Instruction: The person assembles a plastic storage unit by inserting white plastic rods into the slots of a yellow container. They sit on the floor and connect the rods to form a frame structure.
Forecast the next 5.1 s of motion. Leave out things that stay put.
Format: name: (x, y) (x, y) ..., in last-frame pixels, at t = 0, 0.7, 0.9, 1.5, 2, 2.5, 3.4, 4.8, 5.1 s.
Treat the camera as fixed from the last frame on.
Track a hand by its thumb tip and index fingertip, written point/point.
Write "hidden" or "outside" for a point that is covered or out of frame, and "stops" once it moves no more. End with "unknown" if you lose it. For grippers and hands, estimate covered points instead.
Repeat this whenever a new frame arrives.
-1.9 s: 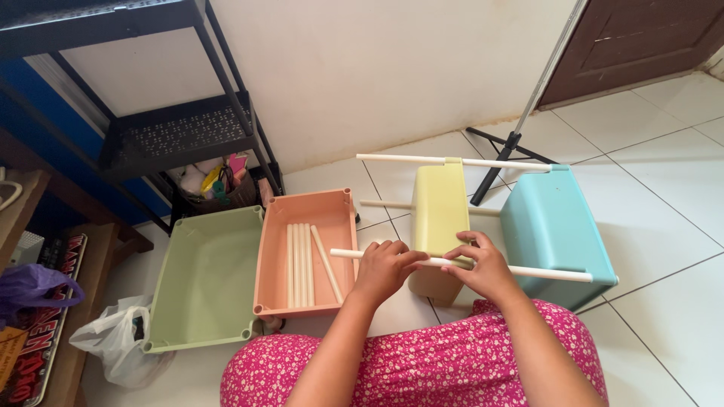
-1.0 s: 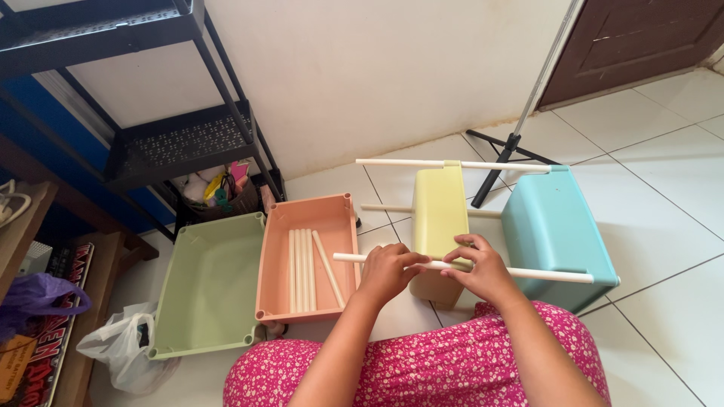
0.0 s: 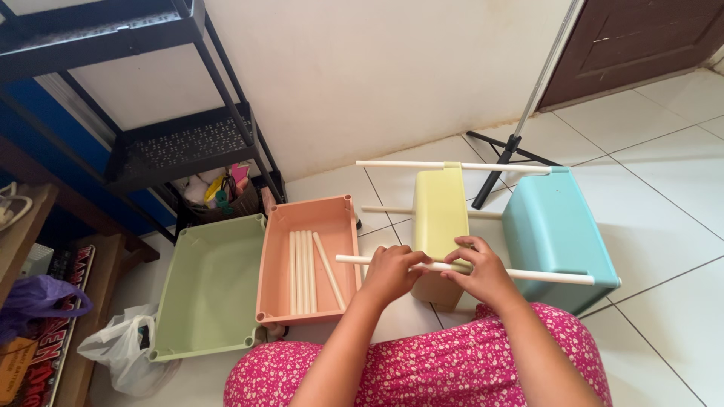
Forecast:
left hand: (425, 271)/(427, 263) (416, 270)/(417, 262) (417, 269)/(411, 257) (417, 264)/(414, 263) (419, 265)/(415, 264) (426, 273)/(422, 256) (429, 267)/(415, 263) (389, 246)/(381, 265) (387, 247)/(382, 264)
right hand: (443, 275)/(449, 260) (439, 278)/(459, 229) (435, 279)/(464, 227) (429, 275)/(446, 235) (429, 276)/(445, 236) (431, 285)/(459, 223) (424, 276)/(463, 229) (472, 245)/(476, 270) (470, 246)/(476, 270)

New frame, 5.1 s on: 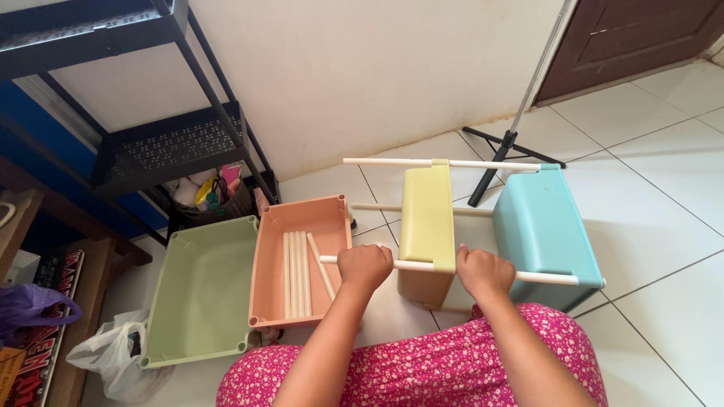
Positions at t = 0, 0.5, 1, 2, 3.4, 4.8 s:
white plastic rod: (377, 262) (377, 263) (374, 263) (374, 263) (364, 219) (372, 168)
left hand: (380, 249)/(376, 266) (380, 248)/(376, 265) (421, 253)/(418, 234) (427, 259)/(425, 246) (449, 284)/(411, 235) (452, 238)/(419, 180)
right hand: (464, 246)/(470, 270) (464, 248)/(470, 271) (463, 247)/(470, 271) (461, 247)/(464, 268) (458, 239)/(456, 226) (452, 244)/(451, 228)

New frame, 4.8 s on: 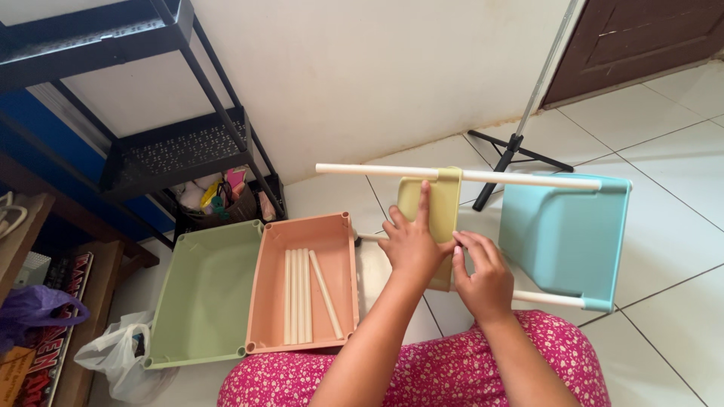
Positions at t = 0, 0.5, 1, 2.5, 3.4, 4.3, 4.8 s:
storage unit frame with yellow and blue bins: (433, 215) (428, 196) (441, 192) (447, 211) (436, 220) stops
white plastic rod: (377, 171) (380, 145) (396, 133) (403, 149) (386, 162) stops
white plastic rod: (325, 293) (325, 293) (325, 293) (325, 293) (303, 261) (313, 277) (310, 280)
left hand: (458, 243)/(424, 183) (440, 217)/(410, 178) (416, 227)/(407, 202) (350, 275)/(343, 250) (326, 267)/(313, 247) (336, 269)/(335, 255) (335, 269)/(333, 254)
right hand: (458, 249)/(456, 233) (423, 265)/(440, 220) (444, 250)/(450, 224) (460, 244)/(465, 228) (450, 251)/(459, 234) (452, 256)/(424, 242) (448, 254)/(428, 251)

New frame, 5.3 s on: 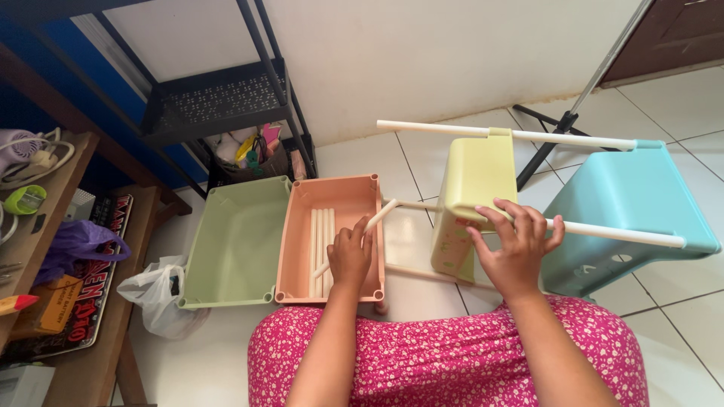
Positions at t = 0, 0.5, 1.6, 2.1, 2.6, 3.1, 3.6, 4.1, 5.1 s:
white plastic rod: (354, 239) (350, 248) (348, 259) (348, 259) (348, 261) (348, 262) (348, 262) (349, 262) (402, 225)
left hand: (369, 234)/(366, 218) (356, 253)/(350, 230) (357, 260)/(353, 238) (357, 260)/(353, 238) (357, 260)/(353, 240) (356, 261)/(353, 240) (356, 261)/(353, 240) (357, 262)/(354, 241) (440, 233)/(441, 212)
right hand: (471, 231)/(481, 213) (471, 232)/(471, 227) (470, 239)/(458, 224) (465, 240)/(474, 244) (469, 231)/(500, 217) (485, 219)/(490, 213) stops

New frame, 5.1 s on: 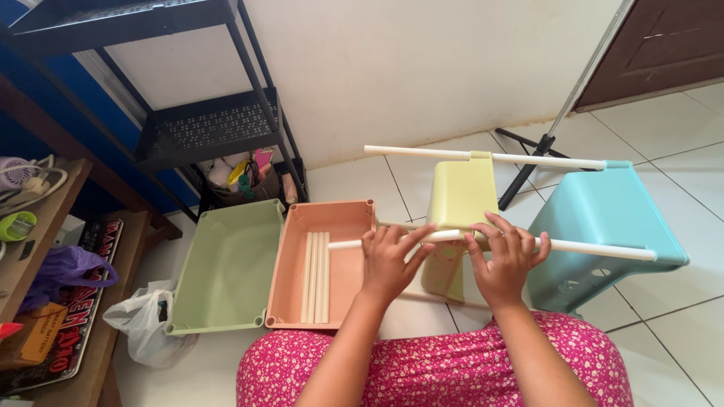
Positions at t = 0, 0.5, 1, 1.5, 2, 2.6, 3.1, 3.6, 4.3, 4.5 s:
white plastic rod: (394, 240) (399, 231) (399, 223) (400, 221) (399, 226) (401, 230) stops
left hand: (430, 247)/(430, 227) (443, 239)/(447, 224) (443, 237)/(449, 226) (442, 236)/(452, 227) (441, 238)/(449, 225) (442, 241)/(452, 230) stops

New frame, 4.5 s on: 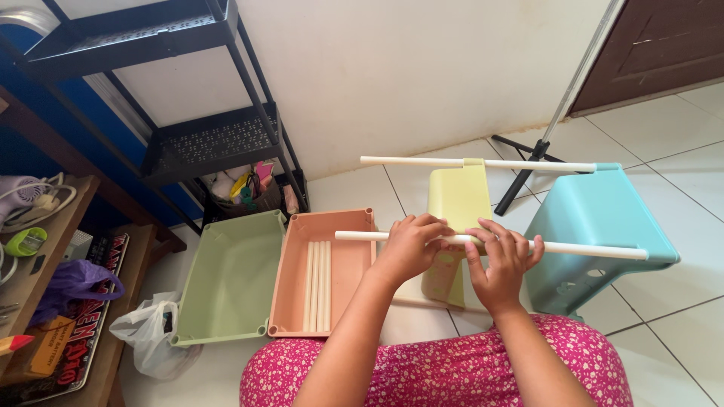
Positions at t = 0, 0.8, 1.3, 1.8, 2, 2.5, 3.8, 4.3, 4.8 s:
left hand: (443, 246)/(449, 235) (453, 245)/(456, 236) (454, 247)/(452, 234) (436, 240)/(429, 226) (439, 239)/(431, 233) (441, 238)/(429, 236) (409, 220)/(399, 239) (448, 232)/(439, 229) (419, 219)/(408, 235)
right hand: (467, 244)/(471, 235) (467, 243)/(469, 235) (466, 246)/(471, 232) (464, 244)/(469, 235) (463, 245)/(469, 235) (464, 245)/(469, 235) (462, 244)/(469, 238) (465, 244)/(470, 231) (530, 221)/(535, 235)

